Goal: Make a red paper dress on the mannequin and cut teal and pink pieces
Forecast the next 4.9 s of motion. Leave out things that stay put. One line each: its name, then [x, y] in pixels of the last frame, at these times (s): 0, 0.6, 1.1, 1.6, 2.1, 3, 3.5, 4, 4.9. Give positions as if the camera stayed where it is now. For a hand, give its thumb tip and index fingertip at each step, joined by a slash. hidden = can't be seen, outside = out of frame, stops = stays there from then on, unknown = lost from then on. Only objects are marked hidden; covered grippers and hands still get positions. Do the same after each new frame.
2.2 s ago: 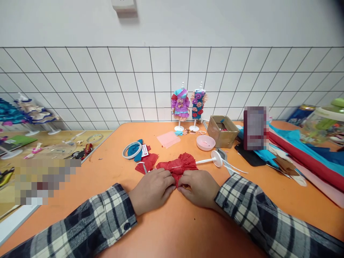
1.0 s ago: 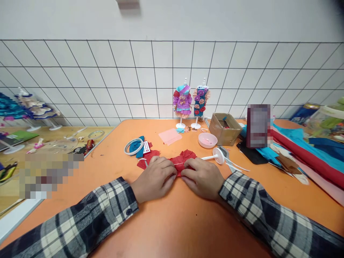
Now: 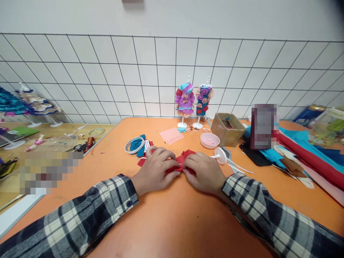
small mannequin with red paper dress: [181, 161] [181, 163] [181, 163] [182, 164] [182, 163] [181, 163] [187, 165] [186, 159] [183, 144]
left hand: [179, 171]/[177, 169] [176, 166]/[177, 168] [176, 166]/[177, 167] [176, 164]/[178, 166] [177, 162]/[176, 162] [177, 163]/[179, 154] [177, 162]/[178, 154] [178, 157]/[174, 144] [185, 140]/[187, 119]
right hand: [187, 168]/[186, 170] [186, 167]/[186, 168] [187, 167]/[185, 168] [186, 166]/[185, 167] [185, 165]/[186, 165] [192, 165]/[187, 165] [214, 166]/[208, 159] unknown

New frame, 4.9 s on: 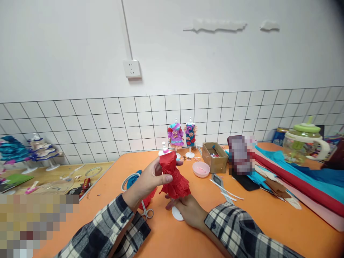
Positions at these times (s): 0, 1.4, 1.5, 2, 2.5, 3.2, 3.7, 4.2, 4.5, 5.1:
small mannequin with red paper dress: [173, 179] [173, 155] [173, 154] [174, 154] [174, 154] [172, 157] [175, 157] stops
left hand: [173, 176]/[175, 157] [159, 204]/[164, 197] [159, 203]/[164, 196] [157, 200]/[160, 192] [161, 184]/[163, 179] [164, 155]/[166, 163] [168, 161]/[168, 167] [165, 159]/[166, 163] [167, 160]/[168, 166] [162, 157]/[168, 165]
right hand: [171, 196]/[166, 206] [175, 179]/[172, 169] [177, 180]/[174, 169] [186, 202]/[177, 201] [182, 199]/[176, 195] [172, 178]/[172, 180] [174, 179]/[174, 182] stops

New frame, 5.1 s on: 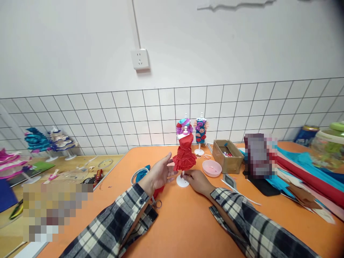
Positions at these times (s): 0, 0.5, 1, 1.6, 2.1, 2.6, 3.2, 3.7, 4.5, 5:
small mannequin with red paper dress: [184, 156] [184, 155] [185, 155] [182, 159] [179, 157] [179, 158] [179, 157] [184, 159] [193, 165] [193, 166]
left hand: [172, 153]/[177, 162] [174, 158]/[178, 160] [178, 166]/[174, 160] [185, 177]/[183, 172] [181, 175]/[183, 175] [181, 174]/[184, 176] [180, 175]/[181, 178] [183, 175]/[187, 178] [183, 181]/[188, 186] [185, 181]/[191, 186]
right hand: [184, 176]/[181, 179] [183, 177]/[181, 179] [184, 176]/[182, 178] [184, 178]/[185, 179] [193, 170]/[187, 172] [192, 165]/[188, 166] [188, 181]/[184, 180] [198, 151]/[195, 143] [193, 158]/[195, 157] [193, 163]/[188, 148]

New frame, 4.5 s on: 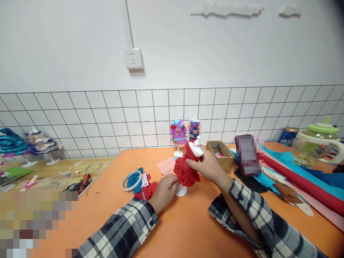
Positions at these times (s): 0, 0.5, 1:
small mannequin with red paper dress: [187, 167] [186, 168] [181, 162]
right hand: [187, 160]/[189, 158] [186, 165]/[182, 150] [190, 166]/[189, 143]

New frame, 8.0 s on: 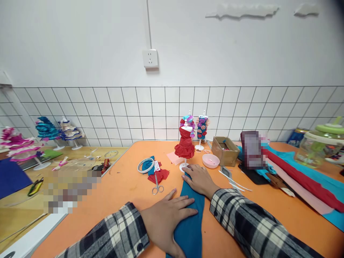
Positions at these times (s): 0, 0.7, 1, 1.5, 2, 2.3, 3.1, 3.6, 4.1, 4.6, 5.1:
dark teal paper sheet: [191, 219] [190, 204] [194, 186] [184, 204] [166, 193] [160, 184] [164, 187] [166, 189] [166, 186] [168, 179] [168, 180]
small metal scissors: [157, 184] [157, 184] [157, 179] [174, 179] [185, 164] [194, 162] [184, 193] [181, 195] stops
left hand: outside/[200, 212] [187, 247]/[198, 209] [191, 240]/[202, 227] [184, 223]/[181, 206] [170, 199]/[167, 196] [164, 183]/[165, 185] [174, 190]/[173, 182] [174, 194]/[174, 177] [174, 190]/[172, 181] [174, 187]/[173, 175] [173, 185]/[173, 174]
right hand: [183, 175]/[182, 169] [188, 166]/[186, 163] [155, 192]/[158, 189] [180, 178]/[178, 179] [184, 168]/[181, 166] [190, 165]/[191, 162] [184, 197]/[189, 208] [181, 204]/[186, 210] [182, 204]/[184, 209] [181, 203]/[182, 208] [180, 201]/[181, 207]

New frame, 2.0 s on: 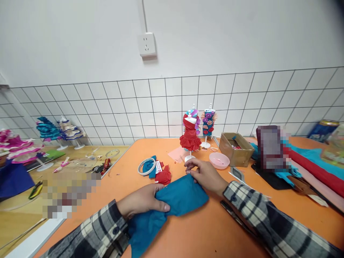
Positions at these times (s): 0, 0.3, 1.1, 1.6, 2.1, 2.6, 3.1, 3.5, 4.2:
dark teal paper sheet: [168, 203] [161, 192] [166, 197] [168, 198] [168, 195] [171, 187] [170, 187] stops
small metal scissors: [190, 166] [200, 164] [190, 204] [186, 206] [186, 206] [185, 205] [185, 203] [186, 205] [184, 202]
left hand: [172, 211]/[170, 206] [165, 192]/[167, 193] [177, 202]/[176, 190] [178, 206]/[177, 183] [178, 202]/[175, 187] [177, 198]/[177, 180] stops
right hand: [189, 172]/[186, 169] [196, 170]/[197, 165] [190, 214]/[196, 223] [186, 221]/[192, 225] [187, 222]/[190, 225] [187, 221]/[188, 224] [185, 219]/[187, 221] [184, 218]/[187, 222] [184, 218]/[186, 219]

